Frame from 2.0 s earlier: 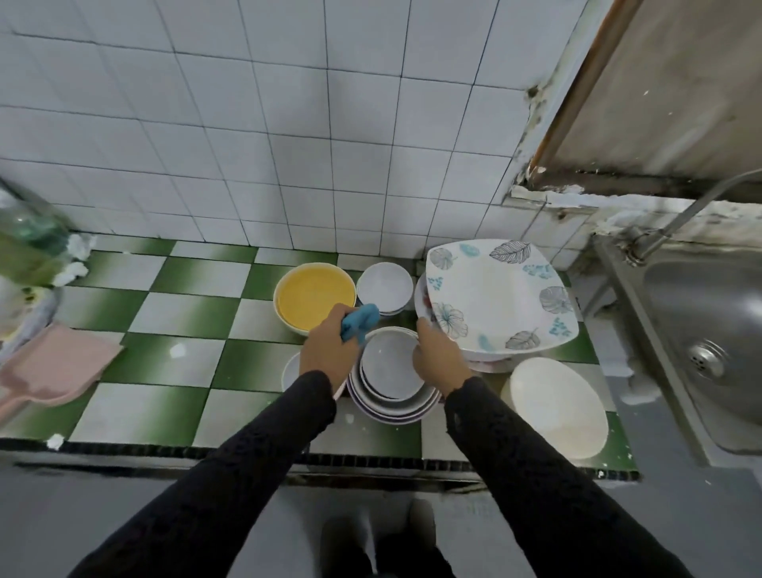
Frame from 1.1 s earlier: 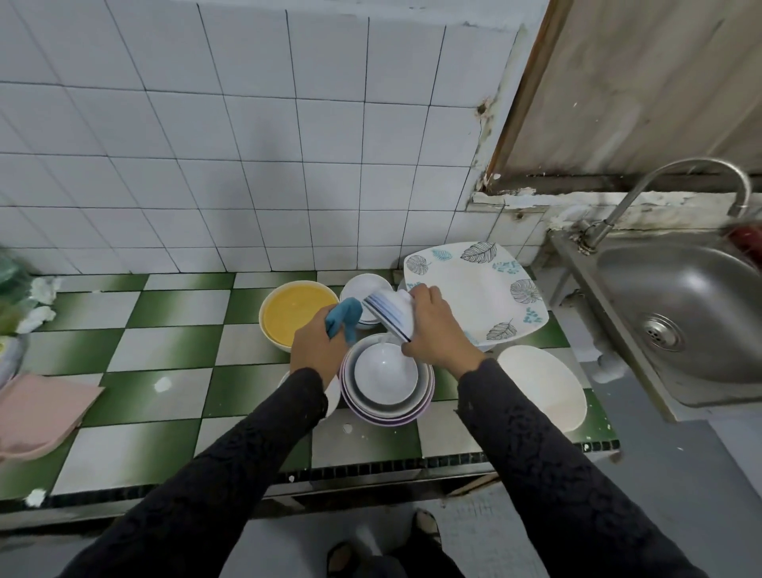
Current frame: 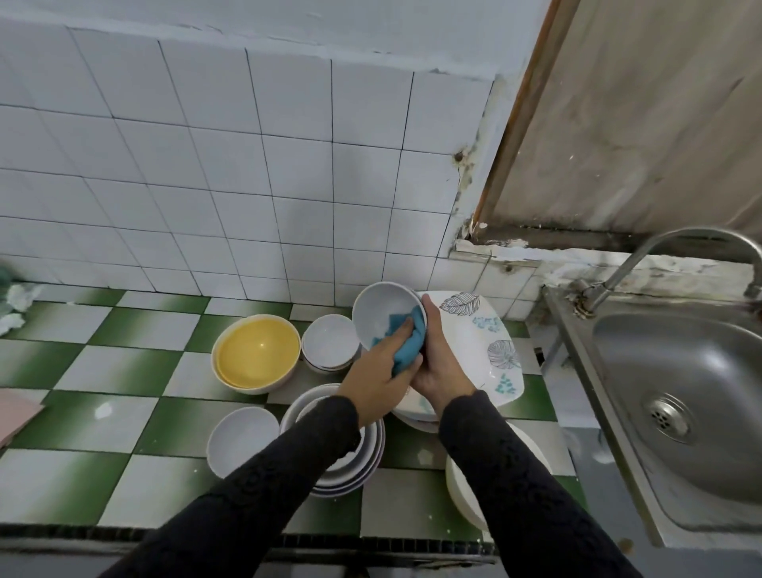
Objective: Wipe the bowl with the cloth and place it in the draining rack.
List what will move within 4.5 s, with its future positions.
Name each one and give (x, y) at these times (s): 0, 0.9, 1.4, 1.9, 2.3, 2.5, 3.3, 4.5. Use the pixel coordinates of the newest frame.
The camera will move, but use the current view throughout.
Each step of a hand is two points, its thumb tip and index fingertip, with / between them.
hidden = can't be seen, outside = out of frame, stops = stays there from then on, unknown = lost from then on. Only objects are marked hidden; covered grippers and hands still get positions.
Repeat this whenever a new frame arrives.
blue cloth: (405, 337) (344, 289) (402, 331) (390, 314) (399, 336) (400, 346) (396, 330) (391, 326)
small white bowl with blue rim stripes: (388, 317) (393, 324) (394, 328) (379, 330) (396, 326) (396, 325) (393, 332) (400, 332)
left hand: (421, 358)/(414, 319) (351, 293)/(341, 285) (399, 351)/(401, 312) (428, 316)/(428, 309) (399, 353)/(399, 320) (408, 340)/(407, 348) (384, 348)/(402, 306) (378, 351)/(401, 310)
right hand: (417, 300)/(405, 308) (433, 302)/(381, 314) (421, 309)/(395, 320) (432, 322)/(392, 320) (424, 309)/(404, 311) (418, 305)/(410, 302) (416, 311)/(386, 320) (426, 312)/(399, 319)

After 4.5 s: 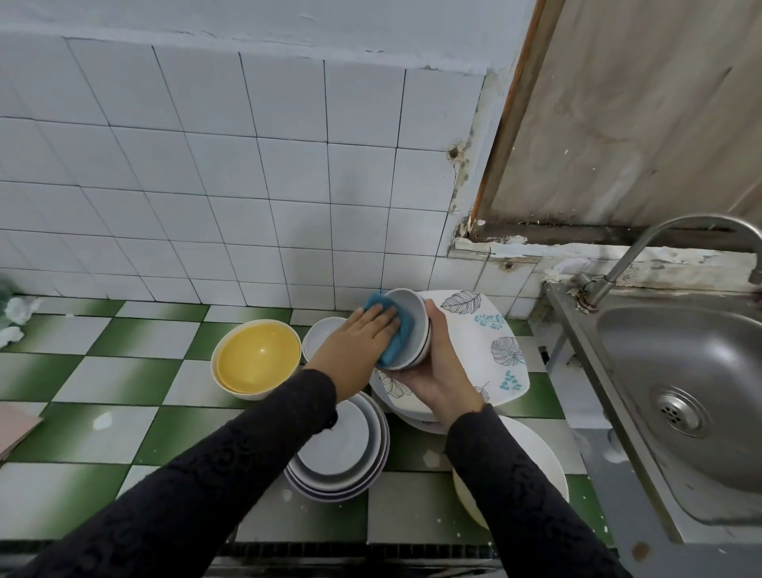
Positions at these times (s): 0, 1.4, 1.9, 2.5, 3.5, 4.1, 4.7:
blue cloth: (392, 324) (339, 328) (375, 305) (386, 304) (368, 292) (381, 296) (372, 309)
small white bowl with blue rim stripes: (401, 329) (404, 318) (392, 334) (398, 335) (384, 323) (390, 331) (396, 310)
left hand: (379, 350)/(402, 308) (351, 315)/(356, 307) (388, 308)/(380, 280) (394, 316)/(398, 285) (379, 293)/(375, 270) (392, 304)/(394, 274) (379, 338)/(377, 283)
right hand: (427, 308)/(400, 317) (436, 316)/(419, 306) (395, 316)/(385, 315) (399, 314)/(386, 315) (386, 306)/(377, 306) (394, 304)/(380, 303) (412, 308)/(409, 300)

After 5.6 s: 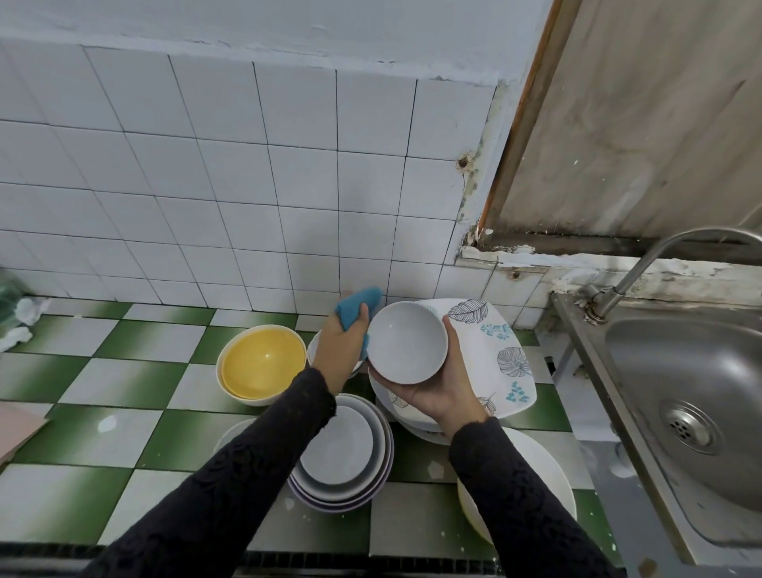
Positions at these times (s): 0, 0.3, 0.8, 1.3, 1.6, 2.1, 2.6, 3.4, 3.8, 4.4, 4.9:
blue cloth: (358, 309) (380, 316) (395, 322) (411, 355) (374, 354) (429, 334) (669, 446) outside outside outside outside
small white bowl with blue rim stripes: (406, 342) (397, 340) (392, 335) (405, 339) (424, 329) (498, 370) outside outside outside outside outside
left hand: (363, 306)/(354, 294) (383, 337)/(375, 283) (415, 341)/(388, 302) (419, 351)/(419, 347) (371, 332)/(380, 336) (431, 339)/(427, 321) (630, 455)/(696, 432) outside outside outside outside
right hand: (435, 317)/(394, 334) (416, 313)/(369, 331) (421, 313)/(400, 321) (434, 317)/(401, 332) (458, 305)/(417, 317) (536, 350)/(508, 343) outside outside outside outside outside

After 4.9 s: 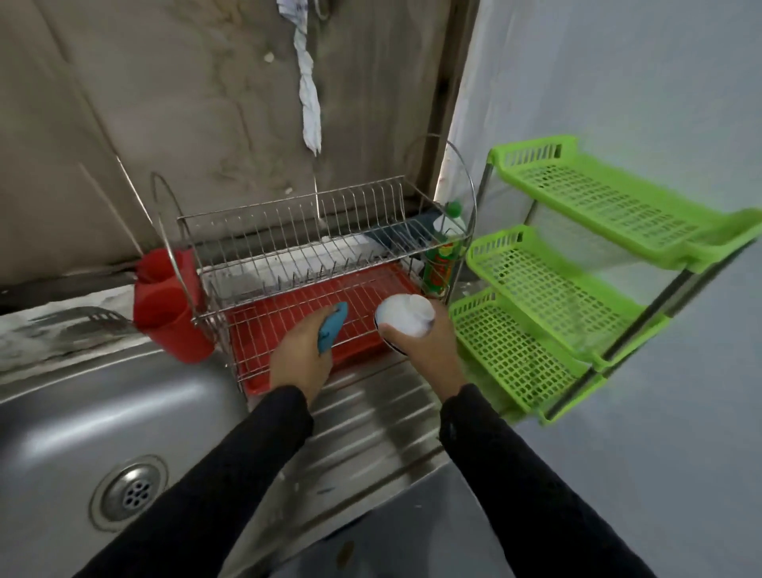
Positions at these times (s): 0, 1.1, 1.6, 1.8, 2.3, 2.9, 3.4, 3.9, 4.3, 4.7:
blue cloth: (332, 325) (326, 323) (216, 414) (97, 504) outside outside outside hidden outside outside
small white bowl with blue rim stripes: (405, 321) (392, 293) (386, 302) (386, 302) hidden hidden hidden hidden hidden hidden
left hand: (330, 342)/(331, 306) (322, 346)/(323, 309) (211, 446)/(212, 399) (86, 540)/(94, 480) outside outside outside unknown
right hand: (380, 327)/(417, 303) (363, 314)/(387, 280) (252, 396)/(262, 346) (168, 468)/(179, 405) outside outside outside outside outside outside

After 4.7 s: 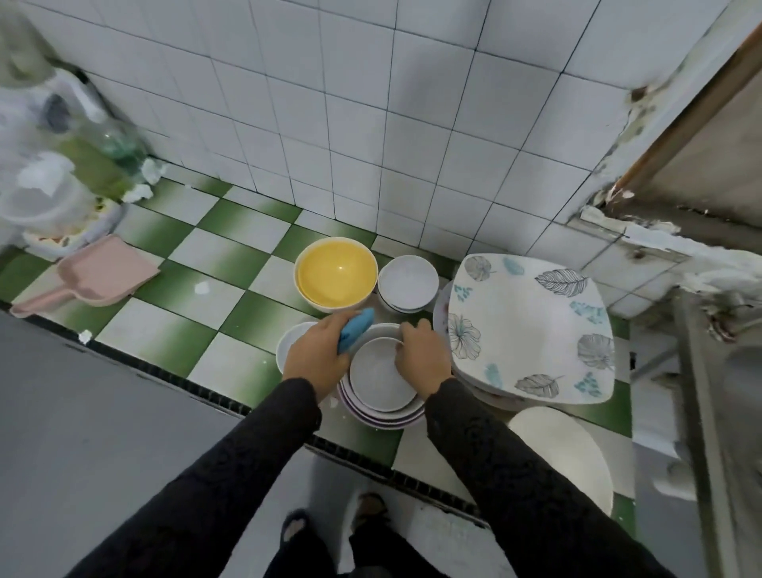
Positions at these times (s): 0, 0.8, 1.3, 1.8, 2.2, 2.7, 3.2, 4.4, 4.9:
blue cloth: (355, 329) (329, 331) (346, 315) (348, 313) (345, 285) (425, 328) (417, 334) (416, 337) (407, 329)
small white bowl with blue rim stripes: (382, 374) (382, 367) (379, 373) (380, 350) (401, 335) (406, 306) (418, 301) stops
left hand: (359, 344)/(357, 312) (317, 346)/(336, 315) (338, 326)/(354, 300) (342, 320)/(352, 302) (345, 288)/(345, 273) (433, 345)/(443, 321) (426, 353)/(420, 338) (429, 347)/(421, 349) (384, 347)/(432, 325)
right hand: (401, 340)/(404, 330) (399, 368)/(419, 348) (396, 362)/(406, 344) (369, 368)/(402, 330) (407, 316)/(420, 320) (465, 306)/(440, 299) (459, 289)/(440, 299) (458, 293)/(440, 293) (448, 286)/(415, 293)

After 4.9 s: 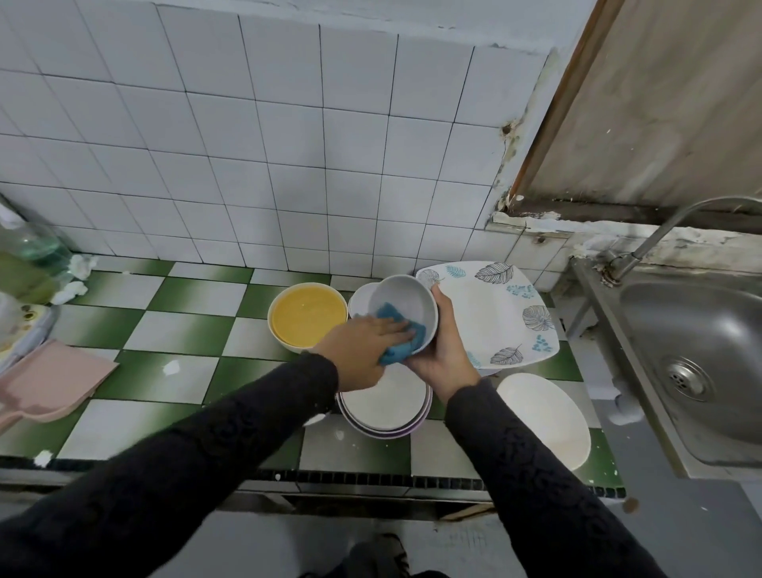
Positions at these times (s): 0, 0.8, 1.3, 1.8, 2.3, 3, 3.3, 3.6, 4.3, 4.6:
blue cloth: (400, 335) (413, 319) (378, 292) (388, 315) (405, 340) (401, 351) (398, 341) (364, 330) (403, 305) (409, 307)
small white bowl with blue rim stripes: (402, 313) (397, 303) (396, 315) (394, 331) (391, 332) (403, 326) (421, 335) (412, 320) (409, 322) (413, 327)
left hand: (387, 356)/(419, 326) (411, 339)/(418, 319) (381, 320)/(387, 271) (399, 338)/(396, 297) (417, 348)/(417, 348) (403, 368)/(418, 337) (400, 361)/(413, 337) (379, 315)/(380, 308) (423, 322)/(418, 279) (421, 326)/(425, 289)
right hand: (425, 289)/(395, 306) (424, 286)/(403, 297) (409, 289)/(367, 305) (416, 307)/(379, 320) (418, 312)/(393, 324) (428, 301)/(410, 313) (452, 303)/(404, 317) (440, 326)/(414, 320) (410, 315)/(399, 299) (410, 322)/(399, 305)

